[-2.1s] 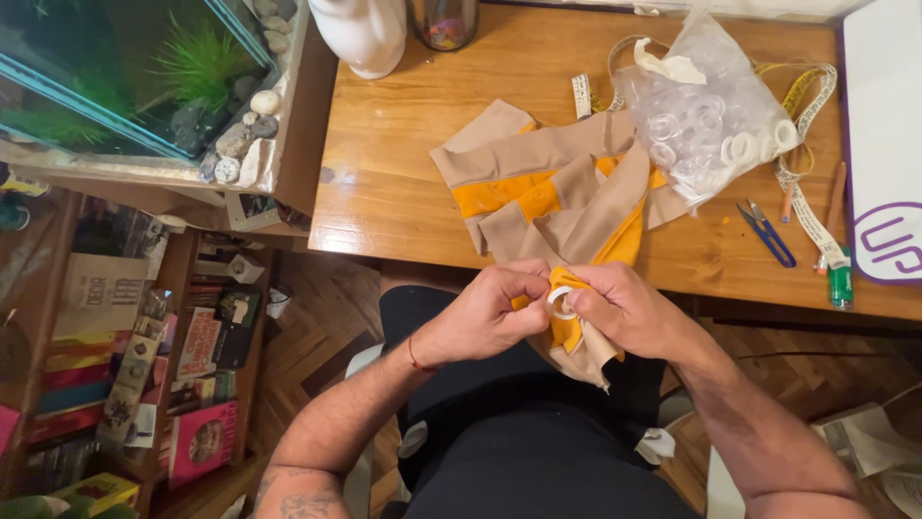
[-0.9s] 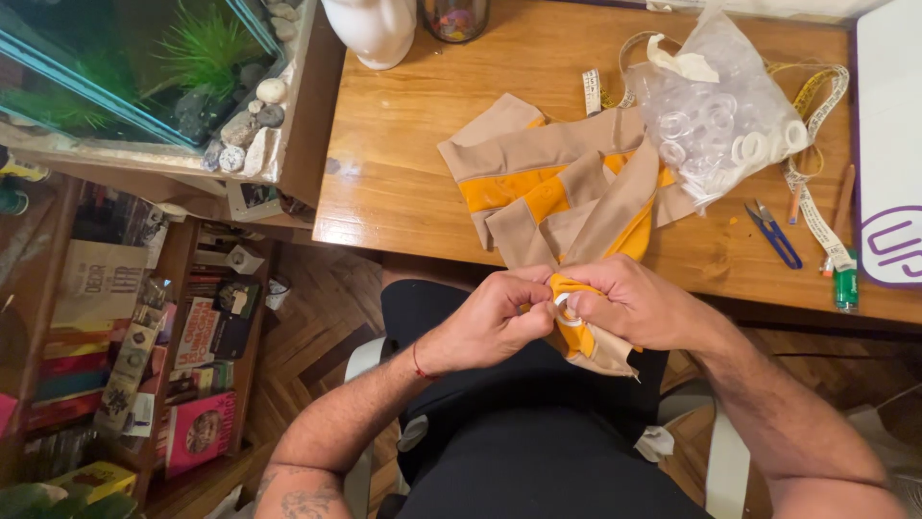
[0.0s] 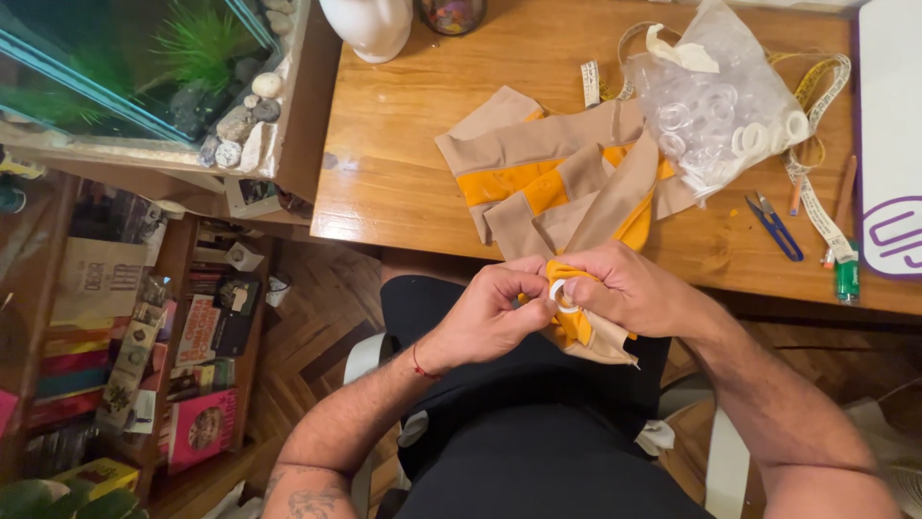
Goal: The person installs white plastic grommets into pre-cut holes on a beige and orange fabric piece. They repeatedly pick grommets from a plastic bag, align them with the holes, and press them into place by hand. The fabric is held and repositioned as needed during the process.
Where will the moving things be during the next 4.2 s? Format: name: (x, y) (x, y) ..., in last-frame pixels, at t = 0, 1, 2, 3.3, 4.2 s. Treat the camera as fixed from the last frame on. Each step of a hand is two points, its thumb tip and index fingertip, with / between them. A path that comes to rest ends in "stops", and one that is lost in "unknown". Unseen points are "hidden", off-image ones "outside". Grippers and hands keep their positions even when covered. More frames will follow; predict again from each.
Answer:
beige and orange fabric piece: (565, 199) (566, 204) (572, 201) (571, 196) (587, 214)
white plastic grommet ring: (565, 294) (554, 273) (581, 270) (583, 215) (617, 287)
left hand: (557, 303)/(540, 324) (542, 271)/(537, 294) (576, 269)/(569, 274) (561, 276)/(574, 223) (600, 301)/(593, 286)
right hand: (554, 283)/(583, 304) (563, 259)/(567, 285) (588, 277)/(596, 280) (601, 224)/(593, 236) (587, 329)/(640, 292)

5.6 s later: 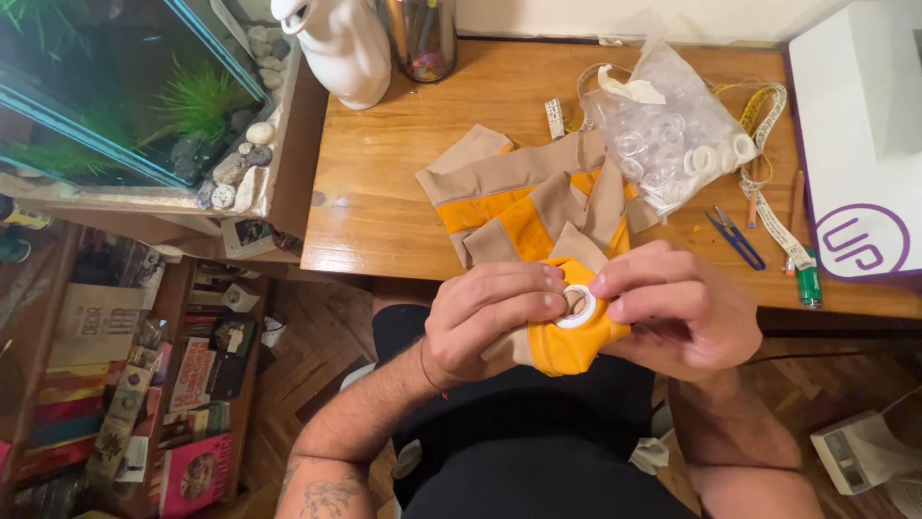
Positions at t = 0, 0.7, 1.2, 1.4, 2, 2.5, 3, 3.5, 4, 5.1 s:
beige and orange fabric piece: (536, 231) (535, 229) (533, 230) (526, 250) (537, 232) (527, 231) (553, 245) (578, 251) (560, 247) (550, 243)
clear plastic bag of grommets: (667, 133) (667, 133) (667, 133) (667, 133) (667, 133) (667, 133) (667, 133) (689, 103) (684, 117) (646, 121)
left hand: (534, 342)/(557, 300) (560, 323)/(572, 308) (522, 251)/(478, 260) (545, 159)/(506, 196) (516, 184)/(506, 204) (537, 239)/(501, 174) (546, 144)/(538, 118) (623, 139)/(612, 123) (620, 168)/(615, 136) (505, 135)/(490, 123)
right hand: (599, 339)/(618, 309) (595, 321)/(595, 308) (588, 225)/(575, 216) (619, 217)/(560, 154) (608, 148)/(599, 154) (560, 216)/(564, 198) (611, 218)/(613, 203) (665, 186)/(704, 185) (643, 224)/(661, 205) (644, 213)/(662, 199)

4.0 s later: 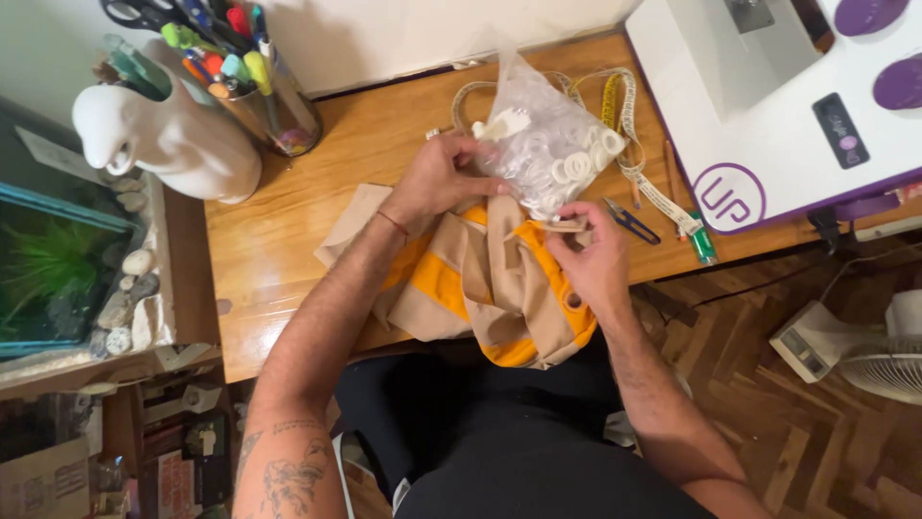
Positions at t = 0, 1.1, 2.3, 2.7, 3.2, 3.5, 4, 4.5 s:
clear plastic bag of grommets: (545, 140) (515, 147) (514, 140) (509, 146) (511, 153) (509, 145) (510, 143) (491, 163)
white plastic grommet ring: hidden hidden hidden hidden hidden hidden (507, 193) (484, 195)
left hand: (508, 196)/(496, 164) (394, 189)/(377, 181) (503, 188)/(458, 155) (500, 183)/(486, 191) (518, 202)/(496, 200) (527, 213)/(514, 202) (520, 200)/(488, 187) (499, 200)/(481, 197)
right hand: (547, 238)/(556, 218) (543, 231)/(553, 214) (511, 224)/(517, 193) (539, 206)/(552, 186) (535, 197)/(541, 213) (516, 192)/(538, 218) (530, 196)/(541, 216) (508, 228)/(532, 186)

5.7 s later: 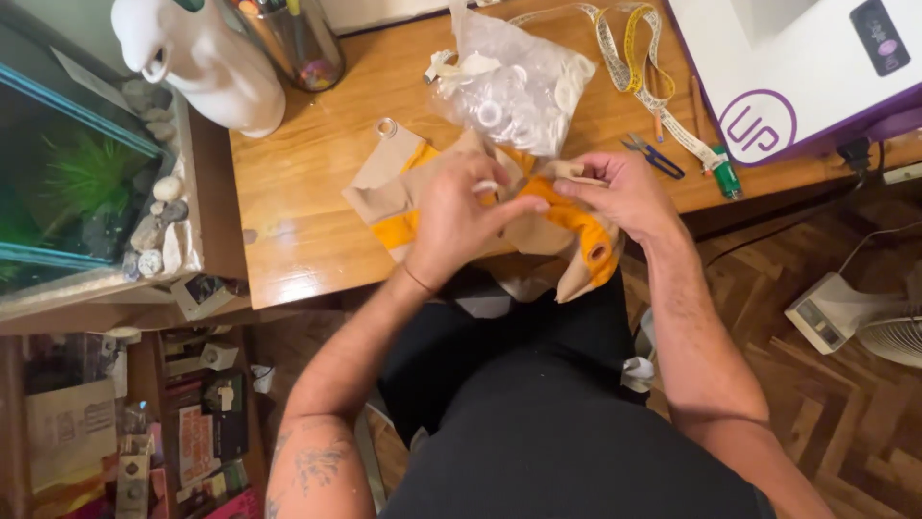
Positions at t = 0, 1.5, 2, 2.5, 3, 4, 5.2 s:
beige and orange fabric piece: (519, 219) (484, 220) (479, 213) (474, 215) (488, 213) (480, 215) (476, 219)
clear plastic grommet ring: (386, 128) (386, 128) (369, 124) (347, 119) (473, 185) hidden hidden
white plastic grommet ring: (486, 189) (344, 208) (339, 206) (334, 203) (327, 199) stops
left hand: (543, 201)/(503, 182) (347, 192)/(338, 197) (386, 132)/(379, 129) (360, 120)/(344, 108) (484, 215)/(495, 203) (503, 209)/(477, 184) (466, 238)/(466, 243)
right hand: (546, 193)/(554, 177) (503, 169)/(500, 142) (507, 145)/(499, 127) (505, 143)/(495, 123) (488, 192)/(487, 151) (487, 201)/(494, 171) (504, 222)/(525, 204)

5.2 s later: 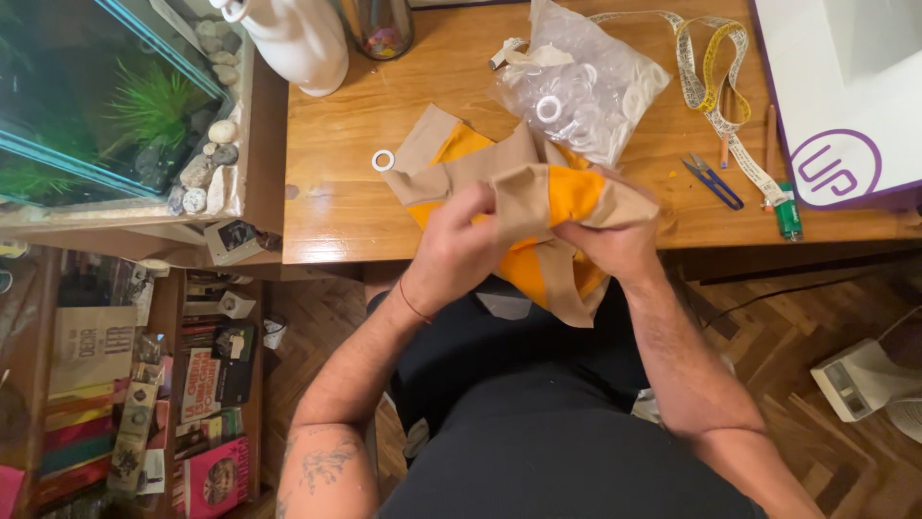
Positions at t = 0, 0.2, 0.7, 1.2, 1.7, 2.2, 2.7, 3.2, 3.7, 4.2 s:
clear plastic grommet ring: hidden (534, 209) (529, 222) (544, 220) (539, 225) (543, 224) (539, 225) (540, 208) (531, 201) (513, 193)
left hand: (511, 224)/(509, 230) (523, 250)/(520, 253) (512, 265)/(531, 248) (522, 237)/(537, 226) (530, 256)/(538, 260) (528, 251)/(544, 252) (525, 261)/(542, 252) (518, 227)/(532, 217) (503, 214)/(534, 213) (494, 218)/(505, 206)
right hand: (549, 217)/(574, 202) (547, 247)/(563, 229) (567, 255)/(564, 244) (572, 291)/(549, 256) (566, 248)/(557, 234) (574, 250)/(552, 242) (564, 243)/(549, 242) (556, 219)/(542, 216) (559, 217)/(546, 202) (569, 228)/(574, 161)

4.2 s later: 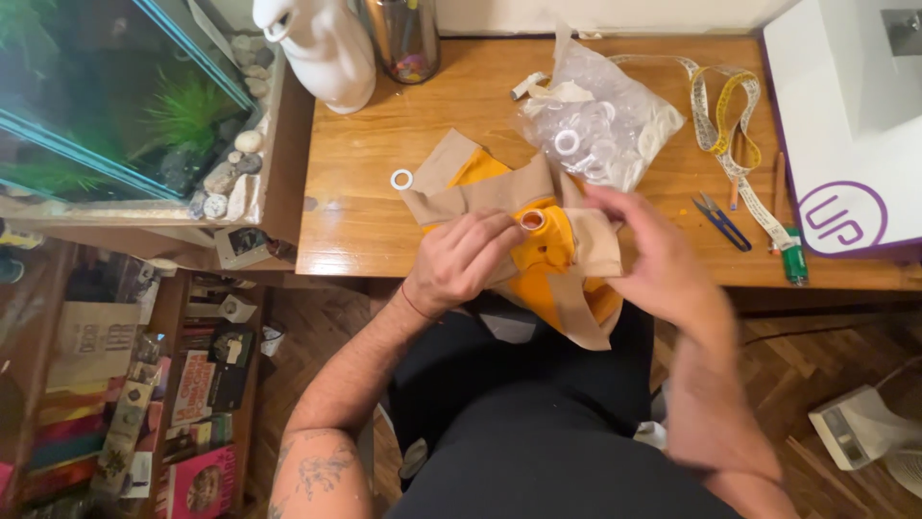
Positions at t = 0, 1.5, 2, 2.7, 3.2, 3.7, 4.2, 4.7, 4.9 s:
beige and orange fabric piece: (526, 228) (524, 232) (503, 222) (506, 209) (501, 234) (499, 242) (513, 242) stops
clear plastic grommet ring: (532, 219) (566, 220) (532, 210) (553, 208) (559, 228) (543, 242) hidden hidden hidden
white plastic grommet ring: (402, 180) (402, 180) (385, 177) (359, 145) (336, 190) (418, 226) (537, 278) stops
left hand: (513, 242)/(523, 230) (413, 206)/(410, 185) (394, 185)/(383, 167) (361, 152)/(352, 135) (346, 200)/(327, 188) (333, 234)/(314, 220) (541, 270)/(521, 246) (540, 274)/(528, 257) (535, 281)/(535, 269)
right hand: (583, 256)/(591, 192) (572, 216)/(576, 212) (544, 203)/(547, 195) (567, 211)/(572, 197) (571, 232)/(574, 214) (550, 243)/(559, 222) (544, 265)/(564, 240) (543, 272)/(564, 235) (545, 273)/(559, 238)

